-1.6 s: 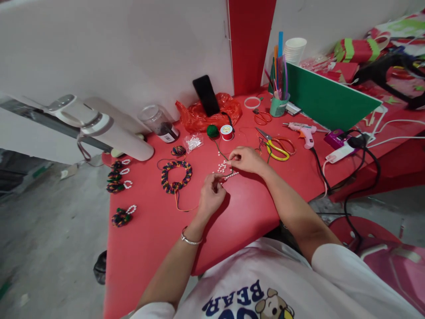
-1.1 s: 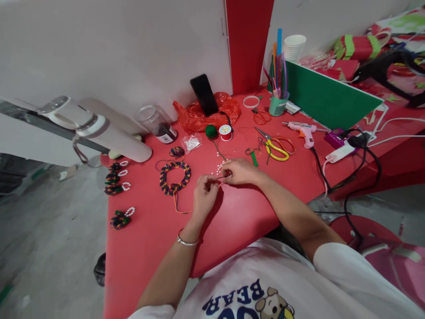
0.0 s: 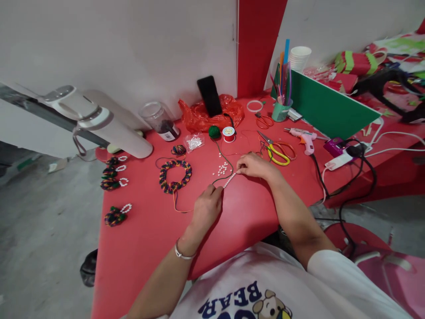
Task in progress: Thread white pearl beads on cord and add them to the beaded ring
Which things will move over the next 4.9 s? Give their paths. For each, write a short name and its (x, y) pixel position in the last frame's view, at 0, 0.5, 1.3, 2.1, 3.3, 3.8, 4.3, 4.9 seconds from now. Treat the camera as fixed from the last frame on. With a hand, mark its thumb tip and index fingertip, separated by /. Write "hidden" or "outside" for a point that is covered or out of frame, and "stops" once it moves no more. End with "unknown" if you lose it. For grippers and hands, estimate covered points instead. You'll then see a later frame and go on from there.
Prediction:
right hand: (238, 171)/(238, 173) (236, 174)/(239, 172) (237, 171)/(240, 171) (237, 163)/(238, 162) (232, 161)/(233, 162) (234, 176)/(235, 173) stops

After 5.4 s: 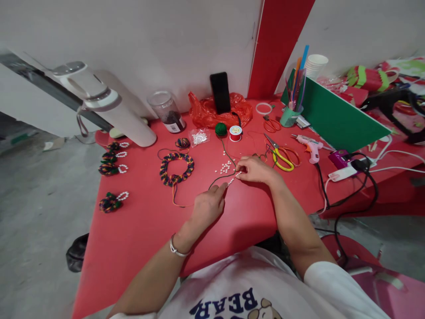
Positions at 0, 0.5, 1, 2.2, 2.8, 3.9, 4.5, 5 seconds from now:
strand of white pearl beads on cord: (234, 178) (234, 177) (235, 178) (236, 177) (226, 189) (217, 188) (217, 191) (219, 196)
left hand: (220, 196)/(226, 185) (219, 196)/(226, 184) (220, 196)/(226, 186) (213, 188)/(212, 193) (224, 184)/(221, 180) (215, 179)/(213, 182) (208, 175)/(205, 178) (210, 177)/(206, 181)
right hand: (238, 176)/(237, 173) (239, 175)/(237, 174) (238, 176)/(237, 173) (245, 151)/(249, 159) (232, 166)/(226, 172) (218, 186)/(210, 178) (210, 187)/(215, 190) (211, 193)/(217, 197)

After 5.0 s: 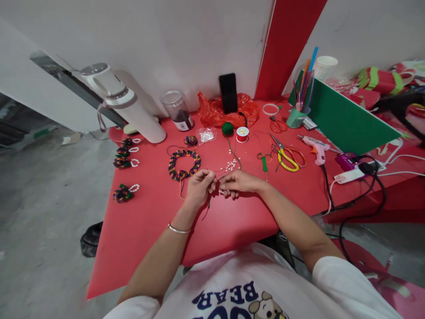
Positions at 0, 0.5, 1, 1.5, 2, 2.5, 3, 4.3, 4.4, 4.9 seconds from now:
strand of white pearl beads on cord: (224, 191) (222, 189) (220, 182) (218, 182) (218, 180) (217, 182) (218, 184) (218, 192) (217, 194) (214, 193)
left hand: (217, 173)/(212, 177) (213, 172)/(210, 177) (218, 175)/(215, 176) (218, 175)/(213, 176) (216, 174)/(212, 175) (216, 175)/(213, 176) (217, 175)/(213, 171) (223, 183)/(217, 163) (223, 185)/(218, 165) (219, 181)/(218, 165)
right hand: (217, 189)/(222, 193) (217, 189)/(221, 193) (219, 178)/(215, 174) (216, 185)/(212, 182) (218, 180)/(214, 175) (216, 180)/(214, 180) (218, 177)/(218, 178) (219, 182)/(214, 180) (219, 183)/(214, 183) (219, 181)/(217, 183)

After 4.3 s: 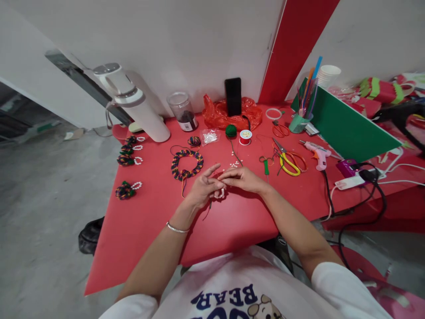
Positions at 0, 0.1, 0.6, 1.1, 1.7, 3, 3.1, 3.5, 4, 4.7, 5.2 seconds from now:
strand of white pearl beads on cord: (220, 193) (219, 194) (216, 194) (215, 196) (218, 182) (219, 188) (219, 187) (220, 185) (221, 186) (218, 186) (216, 184)
left hand: (226, 184)/(220, 165) (226, 186)/(221, 166) (222, 182)/(220, 166) (222, 184)/(224, 171) (217, 173)/(213, 167) (225, 180)/(222, 183) (223, 178)/(220, 181) (223, 178)/(222, 180) (222, 177)/(221, 180) (218, 175)/(219, 176) (218, 175)/(217, 178)
right hand: (222, 183)/(217, 181) (221, 184)/(217, 184) (222, 182)/(219, 184) (221, 182)/(221, 186) (221, 180)/(221, 183) (222, 176)/(223, 180) (222, 175)/(222, 179) (220, 175)/(219, 178) (218, 177)/(214, 171) (216, 177)/(217, 179) (217, 179)/(217, 177)

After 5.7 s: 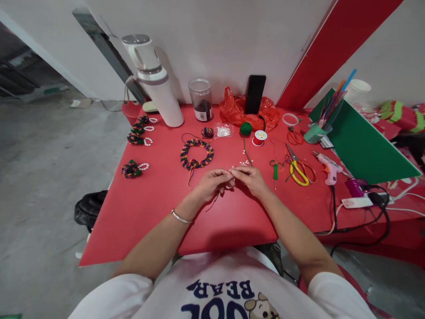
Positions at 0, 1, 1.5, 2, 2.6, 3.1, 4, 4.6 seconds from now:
left hand: (234, 175)/(231, 180) (230, 171)/(226, 173) (234, 173)/(230, 177) (237, 179)/(234, 182) (235, 177)/(230, 181) (235, 178)/(232, 184) stops
right hand: (231, 172)/(229, 173) (225, 179)/(225, 178) (231, 171)/(227, 171) (233, 171)/(231, 168) (233, 171)/(234, 174) (234, 170)/(235, 174) (238, 174)/(234, 176) (234, 174)/(231, 178)

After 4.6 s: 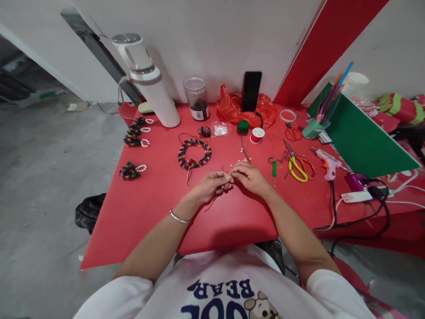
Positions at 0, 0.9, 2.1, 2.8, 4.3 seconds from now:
strand of white pearl beads on cord: (226, 184) (224, 180) (238, 186) (241, 185) (232, 178)
left hand: (233, 177)/(231, 183) (230, 173)/(227, 174) (225, 175)/(232, 174) (228, 173)/(232, 173) (229, 176)/(225, 174)
right hand: (232, 173)/(229, 177) (232, 172)/(231, 177) (230, 177)/(229, 177) (231, 172)/(230, 176) (235, 169)/(237, 174)

